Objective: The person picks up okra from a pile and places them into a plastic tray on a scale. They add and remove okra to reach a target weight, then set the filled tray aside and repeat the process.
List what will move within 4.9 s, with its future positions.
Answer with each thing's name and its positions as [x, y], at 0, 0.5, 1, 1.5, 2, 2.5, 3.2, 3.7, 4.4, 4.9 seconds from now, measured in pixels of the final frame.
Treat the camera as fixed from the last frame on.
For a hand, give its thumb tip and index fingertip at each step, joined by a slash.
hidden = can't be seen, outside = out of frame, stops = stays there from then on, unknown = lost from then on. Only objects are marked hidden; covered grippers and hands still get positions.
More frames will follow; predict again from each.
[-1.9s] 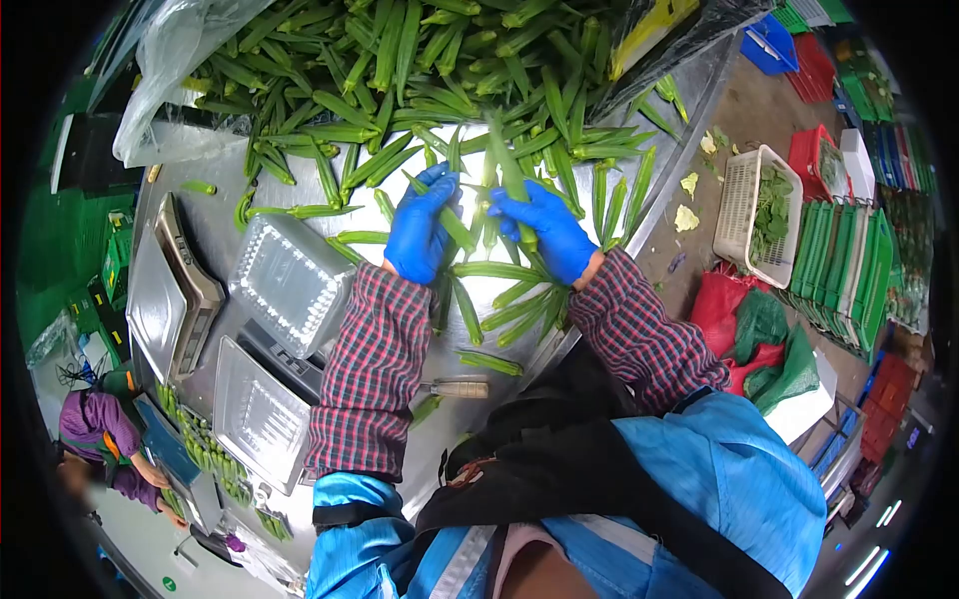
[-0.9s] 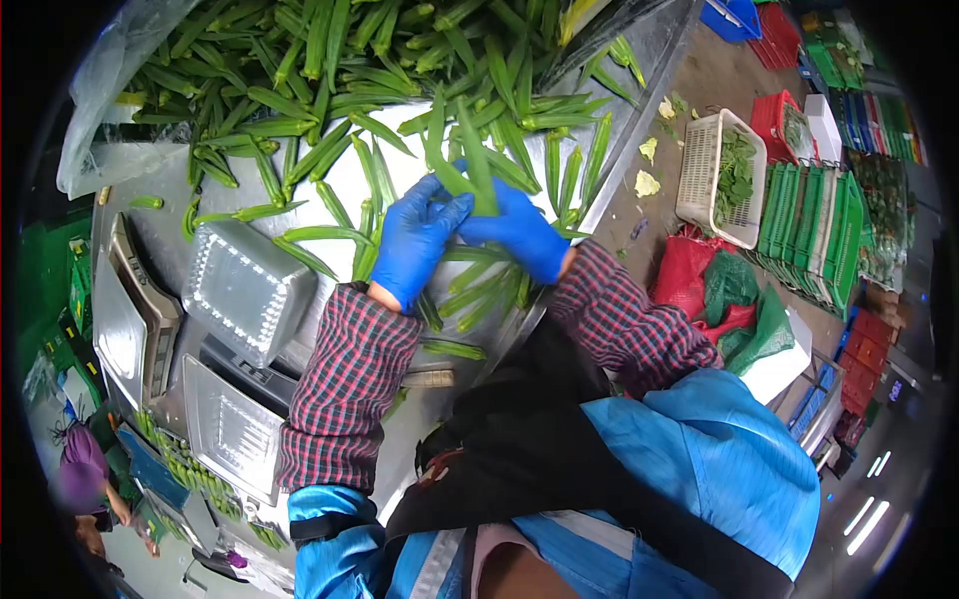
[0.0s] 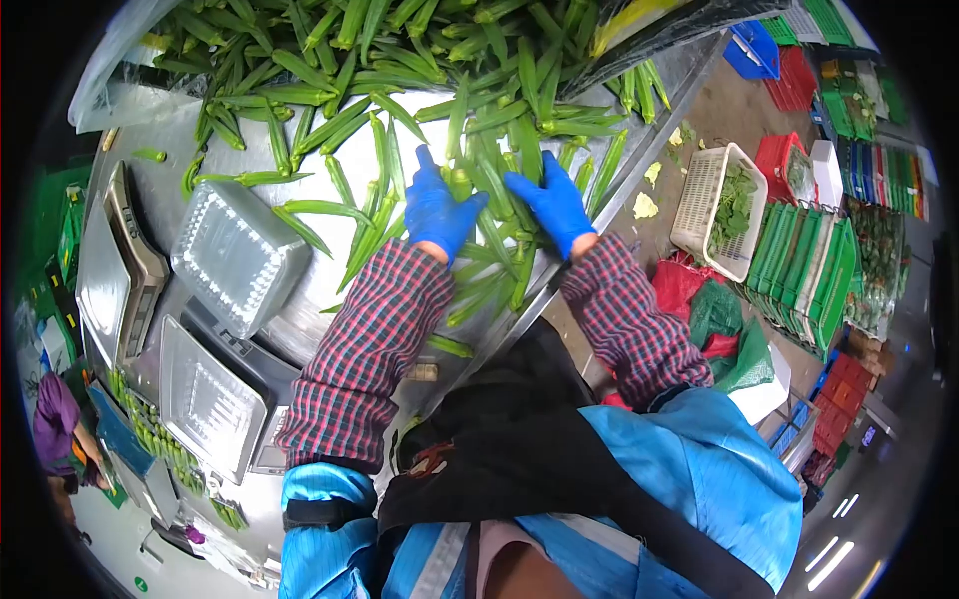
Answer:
bunch of green okra: [491, 180] [437, 178] [422, 203] [373, 207] [183, 449] [204, 457] [211, 421] [218, 422] stops
left hand: [482, 197]/[423, 152] [462, 228]/[415, 167] [458, 244]/[384, 176] [423, 243]/[348, 192] [191, 461]/[174, 451] [230, 496]/[220, 474] [170, 449]/[168, 420] [222, 442]/[191, 430] [220, 495]/[207, 492] [219, 490]/[206, 487]
right hand: [506, 177]/[537, 152] [445, 202]/[454, 164] [426, 269]/[424, 168] [345, 245]/[340, 158] [189, 475]/[174, 438] [188, 465]/[168, 430] [198, 406]/[189, 367] [218, 430]/[192, 395] [225, 407]/[209, 385] [215, 410]/[200, 400]

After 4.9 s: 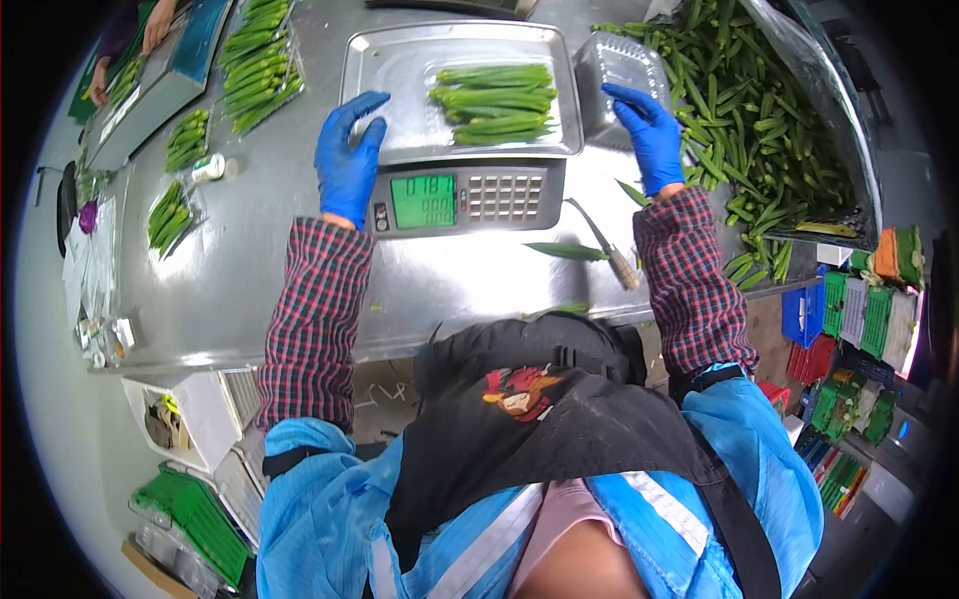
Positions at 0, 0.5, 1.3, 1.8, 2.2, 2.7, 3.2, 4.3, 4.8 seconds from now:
okra pod: hidden [494, 82] [505, 81] [632, 80] [686, 190] hidden hidden hidden hidden
left hand: [381, 121]/[380, 98] [417, 100]/[424, 79] [445, 91]/[462, 68] [450, 68]/[464, 50] [378, 102]/[383, 82] [377, 117]/[381, 97] [427, 103]/[437, 82] [435, 92]/[445, 69] [433, 97]/[441, 77]
right hand: [616, 105]/[610, 86] [540, 84]/[534, 74] [548, 91]/[542, 72] [644, 107]/[641, 99] [680, 199]/[692, 193] [665, 142]/[672, 121] [663, 171]/[662, 161] [572, 99]/[562, 85] [541, 106]/[539, 91]

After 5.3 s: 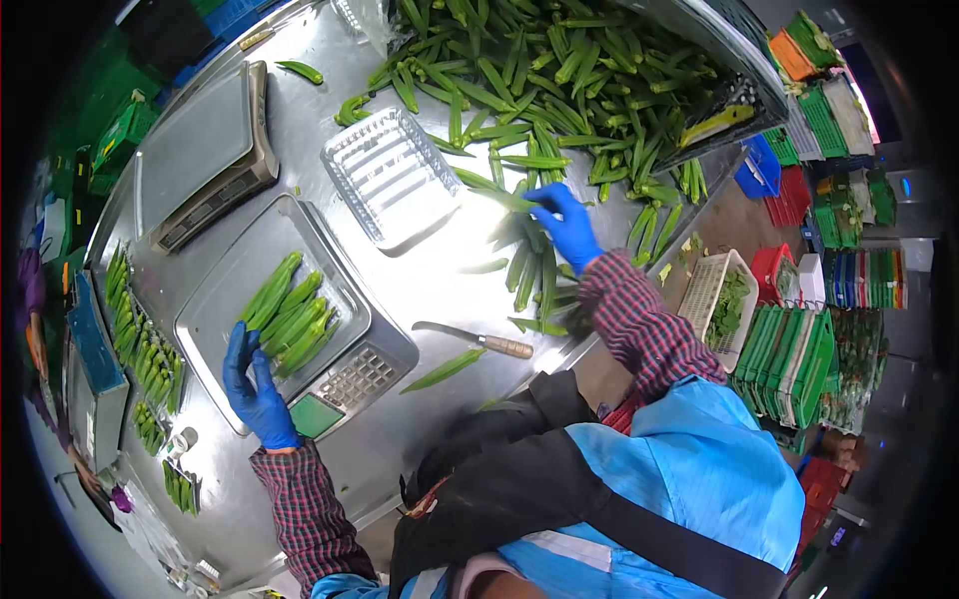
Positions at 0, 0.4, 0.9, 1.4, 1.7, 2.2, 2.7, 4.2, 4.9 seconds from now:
okra pod: [502, 198] [480, 173] [480, 173] hidden hidden hidden hidden hidden hidden
okra pod: hidden [498, 76] [477, 94] [276, 315] [269, 339] stops
wooden-handled knife: [475, 338] [475, 338] [475, 338] [475, 338] [475, 338] [475, 338] [470, 334] [487, 298] [487, 335]
left hand: [255, 354]/[237, 330] [326, 306]/[321, 277] [339, 302]/[335, 280] [328, 411]/[320, 394] [295, 462]/[284, 453] [242, 457]/[230, 442] [303, 309]/[293, 288] [308, 315]/[299, 283] [230, 432]/[217, 418]
right hand: [532, 210]/[529, 198] [489, 121]/[485, 109] [494, 110]/[490, 98] [326, 279]/[300, 273] [298, 298]/[278, 289] [457, 293]/[450, 282] [478, 341]/[482, 329] [499, 316]/[489, 287] [371, 291]/[351, 270]

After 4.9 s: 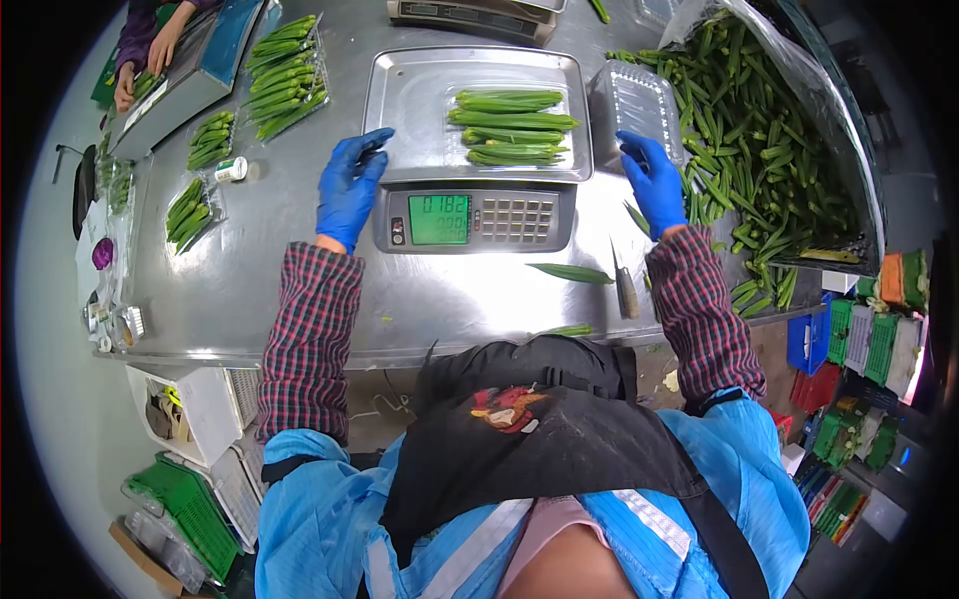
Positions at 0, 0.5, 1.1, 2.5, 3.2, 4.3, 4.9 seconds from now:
bunch of green okra: [511, 127] [510, 128] [359, 67] outside stops
clear plastic tray: [511, 130] [512, 131] [359, 71] [325, 0] stops
okra pod: [512, 121] [510, 122] [363, 63] hidden hidden hidden hidden
left hand: [382, 156]/[387, 132] [451, 127]/[435, 98] [256, 188]/[251, 173] [172, 214]/[164, 207] unknown
right hand: [623, 160]/[620, 136] [587, 125]/[584, 122] [405, 44]/[397, 43] [298, 85]/[277, 78] [518, 183]/[493, 155] [647, 161]/[651, 163] [659, 151]/[658, 151]

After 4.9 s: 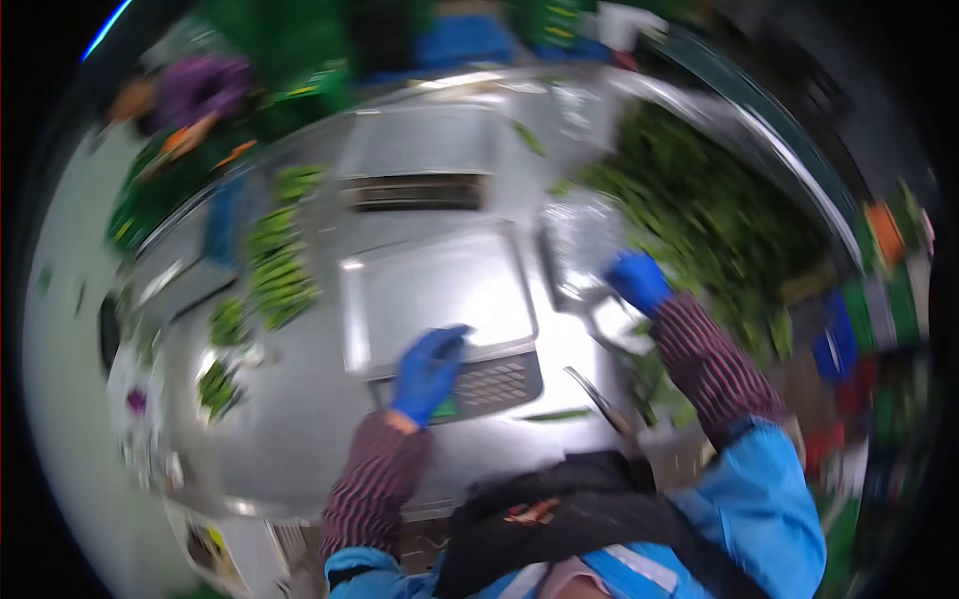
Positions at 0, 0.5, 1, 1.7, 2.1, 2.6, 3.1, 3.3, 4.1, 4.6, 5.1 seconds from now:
clear plastic tray: [584, 243] [445, 312] [436, 302] stops
bunch of green okra: hidden hidden hidden [672, 282] [647, 354] [646, 338] [663, 312] [654, 310] [596, 316] [438, 311] [430, 304]
handful of green okra: hidden hidden hidden hidden hidden hidden hidden [707, 182] [677, 204] [423, 260] [444, 295]
left hand: [461, 348]/[464, 331] [443, 356]/[468, 329] [631, 324]/[639, 302] [702, 310]/[669, 265] [672, 374]/[656, 345] [674, 357]/[660, 326] [684, 330]/[670, 300] [676, 329]/[660, 297] [624, 320]/[601, 295] [434, 303]/[433, 288] [342, 358]/[328, 330]
right hand: [609, 281]/[608, 281] [620, 283]/[614, 258] [722, 218]/[717, 186] [671, 266]/[665, 262] [676, 305]/[669, 289] [723, 225]/[718, 215] [702, 199]/[708, 170] [699, 201]/[712, 168] [683, 220]/[680, 211] [447, 282]/[438, 258] [471, 273]/[478, 241]

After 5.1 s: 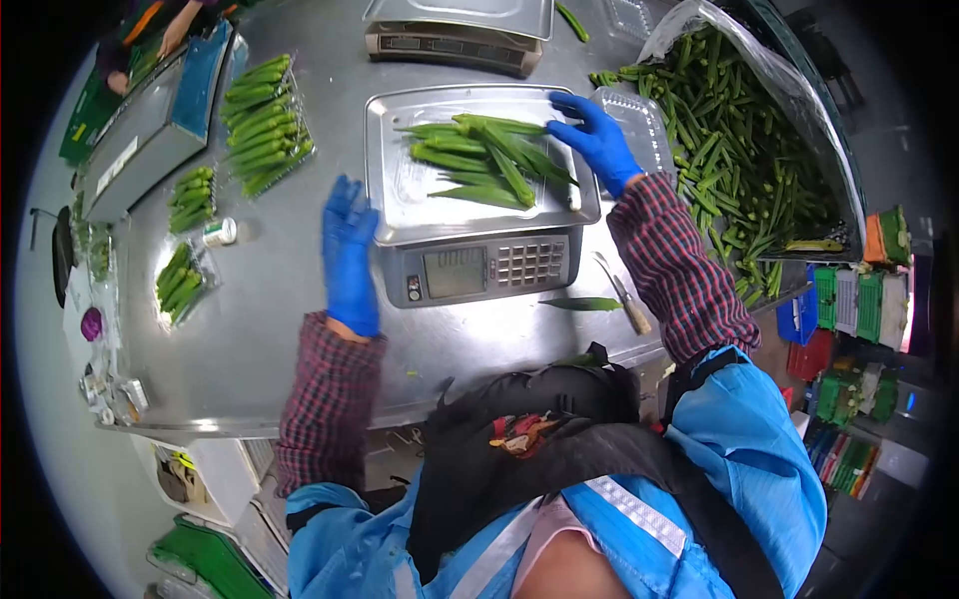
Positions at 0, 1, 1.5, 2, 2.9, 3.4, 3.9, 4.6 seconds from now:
bunch of green okra: [482, 159] [487, 156] [495, 162] [499, 170] [505, 164] [489, 163] stops
handful of green okra: [502, 150] [484, 140] [492, 147] [498, 155] [498, 144] [477, 143] [491, 148] [491, 148]
left hand: [374, 213]/[351, 180] [454, 157]/[420, 122] [451, 151]/[438, 129] [360, 205]/[340, 176] [486, 179]/[480, 168] [485, 199]/[490, 185] [455, 209]/[456, 196] [423, 183]/[429, 165]
right hand: [546, 129]/[550, 100] [517, 134]/[510, 96] [527, 128]/[522, 115] [623, 144]/[622, 124] [548, 160]/[537, 140] [500, 166]/[492, 145] [527, 191]/[520, 179] [648, 215]/[650, 195]

